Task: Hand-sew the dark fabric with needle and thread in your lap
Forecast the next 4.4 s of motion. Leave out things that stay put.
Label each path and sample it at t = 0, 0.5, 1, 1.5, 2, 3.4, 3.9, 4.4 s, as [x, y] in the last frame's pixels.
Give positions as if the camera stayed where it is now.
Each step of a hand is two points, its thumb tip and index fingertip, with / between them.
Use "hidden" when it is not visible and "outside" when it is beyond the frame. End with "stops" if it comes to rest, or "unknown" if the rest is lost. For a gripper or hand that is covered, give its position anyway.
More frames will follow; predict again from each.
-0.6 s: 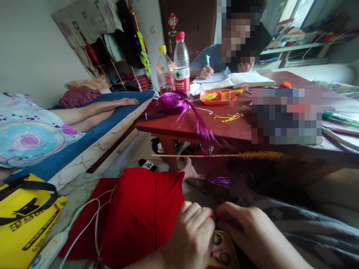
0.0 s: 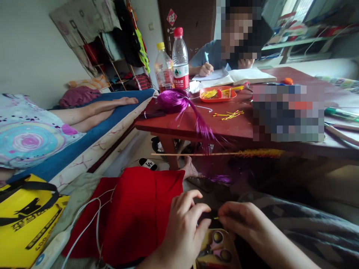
left hand: [203, 218]/[211, 215] [210, 221]/[213, 226] [209, 220]/[213, 224] [210, 220]/[215, 225] [211, 224]/[215, 229] [226, 227]/[221, 223] [224, 233]/[223, 229] [219, 211]/[219, 223]
right hand: [217, 218]/[221, 228] [213, 220]/[219, 232] [213, 217]/[217, 229] [226, 221]/[217, 226] [225, 221]/[217, 227] [238, 223]/[224, 220] [243, 243]/[227, 231] [237, 233]/[225, 228]

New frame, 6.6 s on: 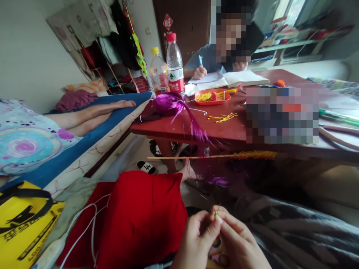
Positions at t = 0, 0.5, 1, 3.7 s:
small yellow thread-wrapped wire piece: [216, 214] [220, 237] hidden hidden
left hand: [220, 219]/[219, 223] [222, 250]/[220, 267] unknown

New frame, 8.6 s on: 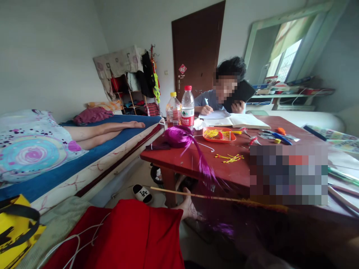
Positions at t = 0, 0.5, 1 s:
right hand: [241, 233]/[233, 225] [333, 194]/[315, 178] [269, 152]/[260, 149]

